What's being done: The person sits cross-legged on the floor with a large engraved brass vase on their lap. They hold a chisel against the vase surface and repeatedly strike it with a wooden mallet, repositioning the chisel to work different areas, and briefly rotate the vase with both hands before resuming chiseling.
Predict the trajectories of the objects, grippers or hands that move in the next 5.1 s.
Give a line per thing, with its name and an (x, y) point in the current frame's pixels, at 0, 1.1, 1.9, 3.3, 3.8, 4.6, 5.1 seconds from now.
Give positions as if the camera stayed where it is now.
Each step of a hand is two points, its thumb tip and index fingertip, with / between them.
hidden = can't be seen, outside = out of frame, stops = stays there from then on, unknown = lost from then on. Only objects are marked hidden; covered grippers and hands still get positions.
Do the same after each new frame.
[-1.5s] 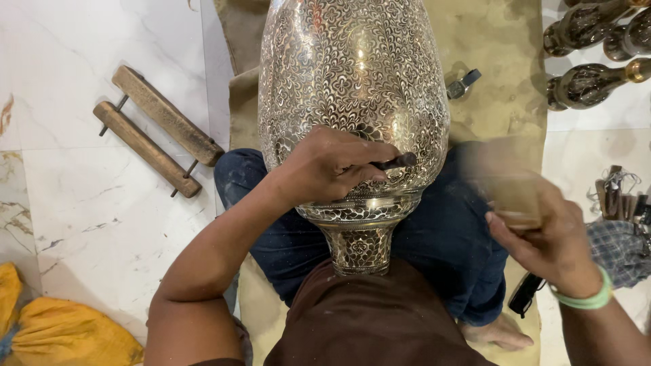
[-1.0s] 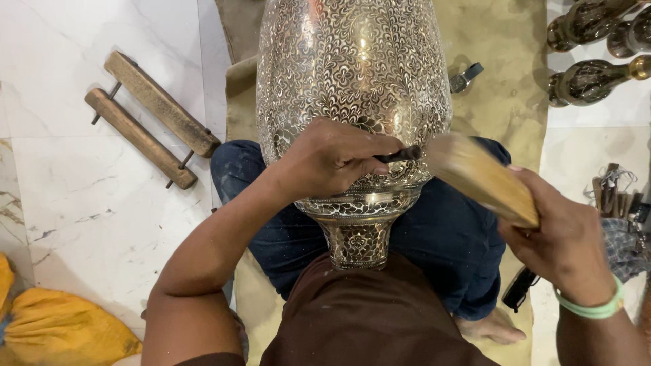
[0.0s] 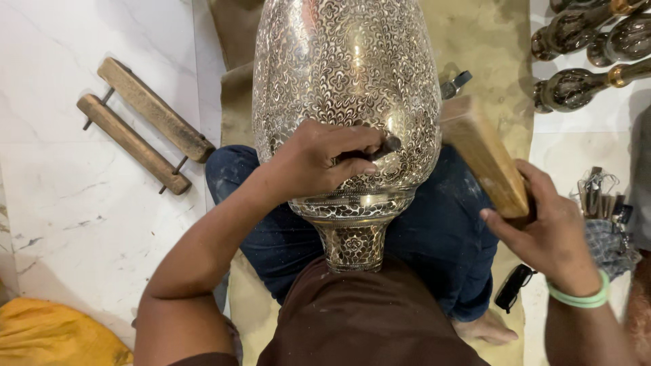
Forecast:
dark metal chisel: (381, 149) (391, 165) (397, 168) (399, 159) (390, 112) (407, 163) (401, 165)
wooden mallet stick: (486, 161) (564, 219) (471, 205) (494, 198) (530, 207) (467, 194) (538, 214)
left hand: (375, 172)/(381, 147) (381, 183)/(398, 160) (383, 185)/(402, 167) (393, 171)/(413, 148) (387, 145)/(383, 132) (385, 174)/(411, 160) (385, 177)/(410, 163)
right hand: (485, 214)/(515, 161) (472, 244)/(484, 235) (461, 250)/(484, 207) (481, 242)/(502, 194) (469, 230)/(502, 215) (454, 228)/(483, 198) (460, 226)/(496, 199)

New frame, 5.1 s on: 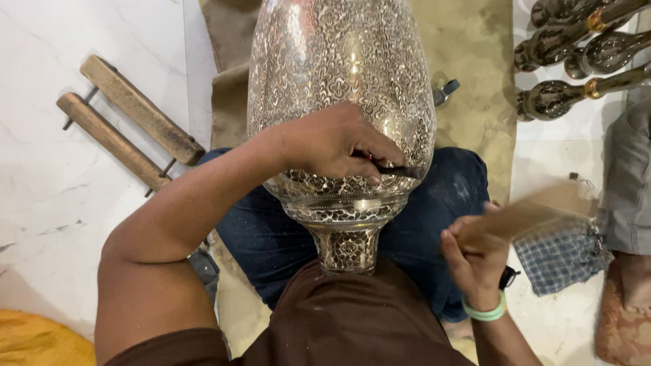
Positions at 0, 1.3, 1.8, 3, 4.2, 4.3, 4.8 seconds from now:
dark metal chisel: (393, 170) (396, 171) (402, 160) (386, 151) (388, 152) (384, 152) (390, 151)
wooden mallet stick: (521, 218) (463, 210) (543, 225) (448, 165) (477, 182) (442, 168) (491, 161)
left hand: (377, 181)/(402, 168) (379, 180)/(405, 168) (384, 175)/(408, 150) (374, 168)/(389, 143) stops
right hand: (448, 229)/(481, 204) (448, 237)/(467, 213) (462, 237)/(511, 200) (450, 201)/(470, 165) (448, 198)/(477, 158) (444, 209)/(457, 167) (446, 199)/(471, 169)

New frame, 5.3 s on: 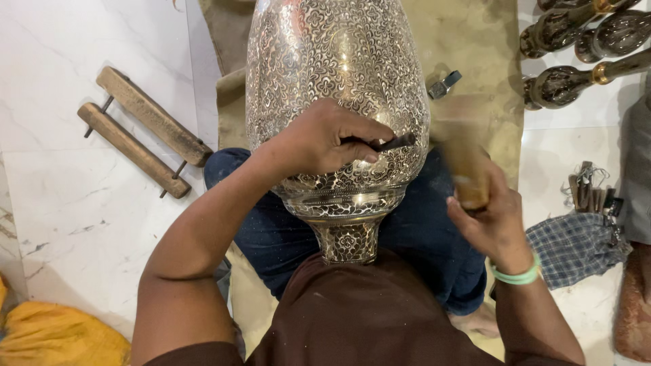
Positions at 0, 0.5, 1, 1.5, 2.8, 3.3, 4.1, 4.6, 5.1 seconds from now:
dark metal chisel: (392, 143) (390, 141) (368, 126) (368, 128) (375, 127) (376, 126) (367, 110) (372, 110) (330, 141)
wooden mallet stick: (465, 158) (474, 174) (441, 113) (435, 92) (442, 100) (438, 111) (494, 46) (441, 105) (508, 125)
left hand: (379, 156)/(396, 139) (378, 158)/(390, 135) (366, 150)/(368, 125) (367, 151)/(367, 121) (370, 147)/(374, 121) (373, 144)/(375, 120) (367, 133)/(366, 103) (368, 134)/(369, 108) (348, 149)/(333, 138)
right hand: (451, 196)/(474, 151) (449, 188)/(463, 184) (454, 167)/(466, 123) (459, 149)/(462, 87) (466, 155)/(468, 97) (482, 160)/(469, 113) (475, 120)/(490, 50) (484, 159)/(479, 105) (462, 160)/(495, 136)

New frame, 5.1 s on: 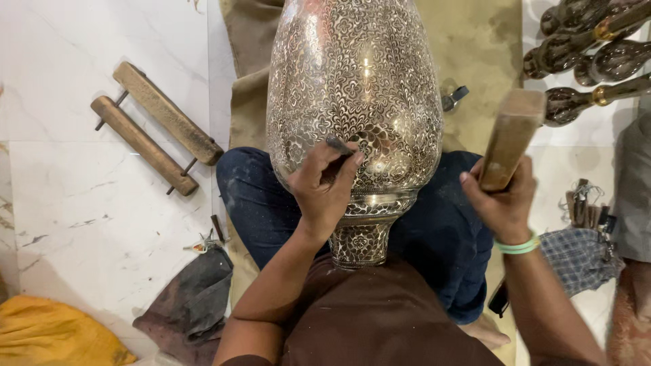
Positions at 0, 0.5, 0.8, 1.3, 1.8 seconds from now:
dark metal chisel: (341, 146) (348, 145) (352, 151) (350, 142) (354, 141)
wooden mallet stick: (510, 140) (506, 62) (430, 119) (420, 97) (424, 105)
right hand: (465, 172)/(497, 150) (472, 125)/(478, 45) (509, 125)/(473, 69) (523, 133)/(480, 87) (521, 142)/(479, 83)

